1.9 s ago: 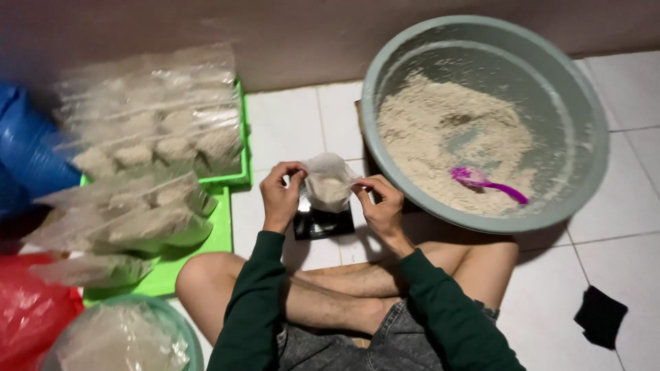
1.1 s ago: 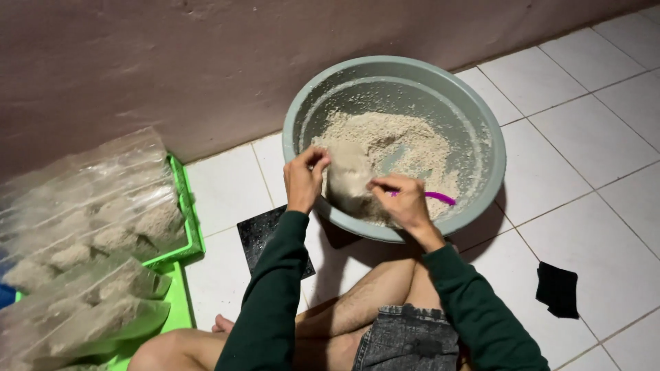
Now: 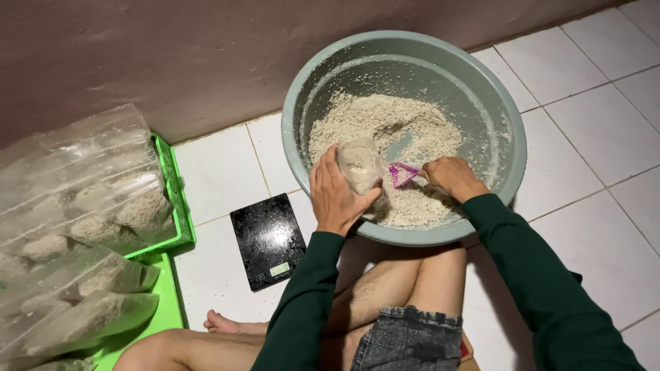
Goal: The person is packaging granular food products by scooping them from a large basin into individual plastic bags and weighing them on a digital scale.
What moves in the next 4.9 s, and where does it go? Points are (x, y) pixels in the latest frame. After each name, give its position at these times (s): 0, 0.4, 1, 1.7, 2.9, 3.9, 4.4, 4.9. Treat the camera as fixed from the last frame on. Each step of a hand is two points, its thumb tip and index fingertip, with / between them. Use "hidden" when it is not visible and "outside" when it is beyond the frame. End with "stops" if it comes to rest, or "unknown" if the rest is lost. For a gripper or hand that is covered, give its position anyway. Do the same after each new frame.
clear zip bag of grains: (360, 167) (361, 167) (363, 168) (364, 168) (363, 164) (329, 135) (244, 203) (264, 223)
purple plastic scoop: (412, 173) (419, 167) (420, 140) (404, 150) (438, 177) (419, 166) stops
left hand: (377, 189)/(336, 145) (378, 188)/(338, 145) (384, 187)/(337, 142) (381, 186)/(339, 143) (382, 188)/(339, 142) (294, 135)/(293, 130) (218, 205)/(218, 201) (244, 233)/(243, 225)
right hand: (422, 173)/(433, 180) (439, 170)/(439, 184) (451, 151)/(447, 155) (433, 163)/(440, 160) (456, 179)/(460, 183) (358, 126)/(367, 128) (267, 188)/(271, 188) (289, 210)/(286, 206)

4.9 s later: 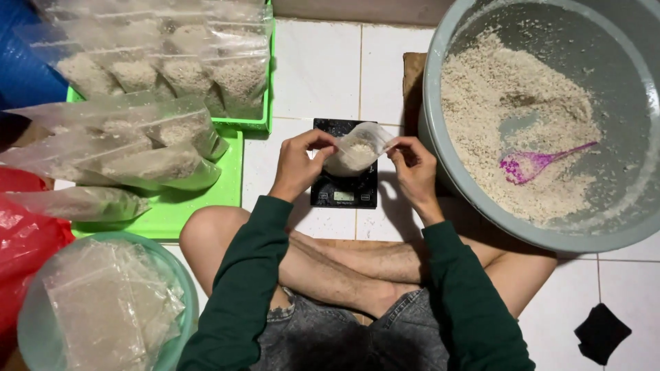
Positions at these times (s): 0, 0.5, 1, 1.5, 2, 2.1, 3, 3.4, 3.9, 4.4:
clear zip bag of grains: (358, 150) (365, 149) (364, 152) (365, 151) (365, 151) (365, 151) (359, 148) (433, 119) (500, 126) (499, 126)
left hand: (332, 152)/(337, 145) (328, 168)/(334, 146) (305, 164)/(311, 151) (304, 166)/(312, 159) (305, 168)/(314, 157) (306, 170)/(314, 157) (342, 145)/(338, 138) (422, 81)/(415, 77) (489, 88)/(492, 81) (514, 143)/(483, 76)
right hand: (389, 148)/(389, 143) (372, 170)/(374, 153) (387, 163)/(386, 151) (387, 163)/(386, 156) (386, 164)/(385, 160) (385, 164)/(385, 161) (385, 156)/(390, 155) (464, 135)/(475, 144) (529, 143)/(541, 148) (541, 135)/(528, 140)

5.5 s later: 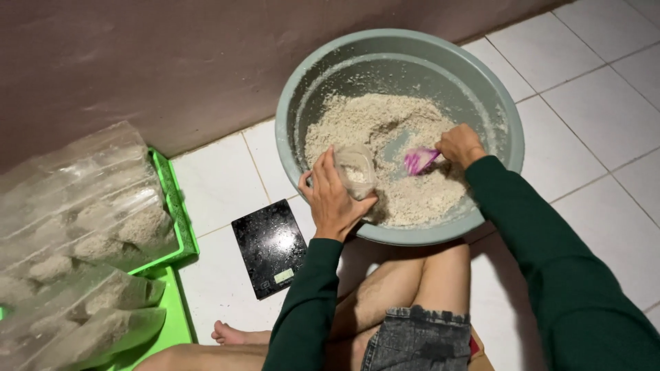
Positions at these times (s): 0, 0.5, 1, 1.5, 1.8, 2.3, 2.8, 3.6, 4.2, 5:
purple plastic scoop: (429, 157) (403, 167) (420, 158) (409, 144) (399, 152) (387, 157) (419, 123) (407, 172) (429, 137) (397, 152)
right hand: (445, 143)/(449, 150) (422, 164)/(426, 168) (442, 167)/(439, 169) (439, 161)/(433, 159) (438, 165)/(428, 161) (431, 160)/(407, 148) (463, 141)/(446, 128) (423, 174)/(422, 175) (456, 153)/(450, 144) (451, 159)/(425, 149)

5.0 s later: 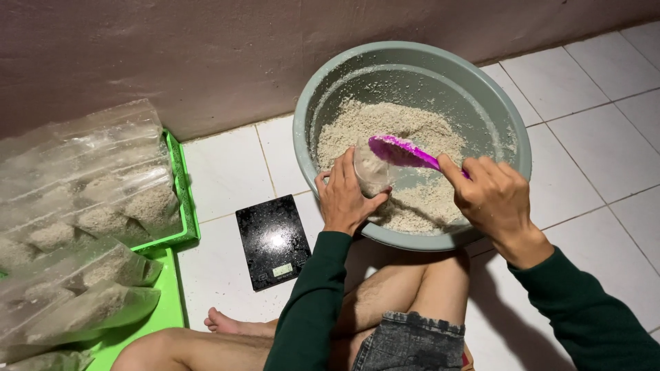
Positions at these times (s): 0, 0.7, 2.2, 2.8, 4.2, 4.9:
clear zip bag of grains: (371, 169) (373, 169) (265, 196) (274, 220) (296, 220) (296, 220)
purple plastic scoop: (417, 156) (427, 187) (418, 182) stops
left hand: (384, 194)/(353, 147) (385, 196)/(353, 146) (238, 197)/(235, 195) (253, 229)/(252, 225) (257, 255)/(256, 235) (254, 256)/(254, 229)
right hand: (468, 168)/(443, 156) (439, 190)/(447, 191) (296, 178)/(296, 182) (299, 208)/(298, 210) (318, 228)/(311, 212) (318, 228)/(311, 214)

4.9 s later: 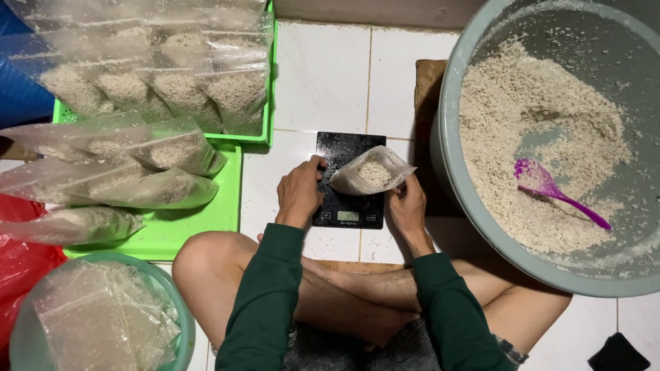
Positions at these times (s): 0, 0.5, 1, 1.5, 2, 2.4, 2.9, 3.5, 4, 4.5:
left hand: (315, 197)/(322, 167) (368, 213)/(354, 138) (375, 186)/(370, 153) (366, 171)/(364, 166) (357, 163)/(348, 157) (347, 155)/(341, 150) (354, 167)/(348, 162) (362, 172)/(353, 168) (358, 170)/(350, 162) (347, 168)/(341, 161)
right hand: (391, 190)/(389, 173) (388, 191)/(392, 159) (381, 186)/(390, 160) (381, 170)/(385, 168) (386, 154)/(391, 146) (378, 160)/(396, 136) (360, 167)/(383, 134) (362, 172)/(389, 126) (356, 171)/(391, 129) (366, 172)/(400, 130)

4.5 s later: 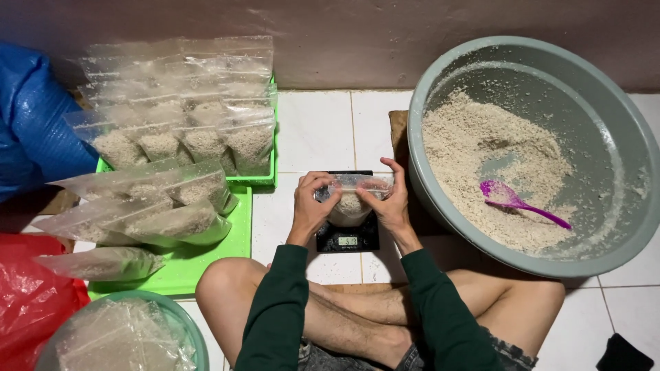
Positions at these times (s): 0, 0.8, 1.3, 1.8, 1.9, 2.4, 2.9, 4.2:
left hand: (341, 193)/(336, 189) (345, 195)/(343, 192) (335, 191)/(332, 187) (335, 187)/(334, 185) (335, 189)/(333, 185) (352, 194)/(349, 193) (351, 192)/(348, 191) (351, 191)/(348, 188)
right hand: (357, 195)/(382, 159) (355, 197)/(378, 160) (352, 191)/(379, 159) (351, 191)/(378, 159) (358, 191)/(383, 159) (362, 192)/(388, 159) (365, 191)/(395, 158) (374, 191)/(401, 164)

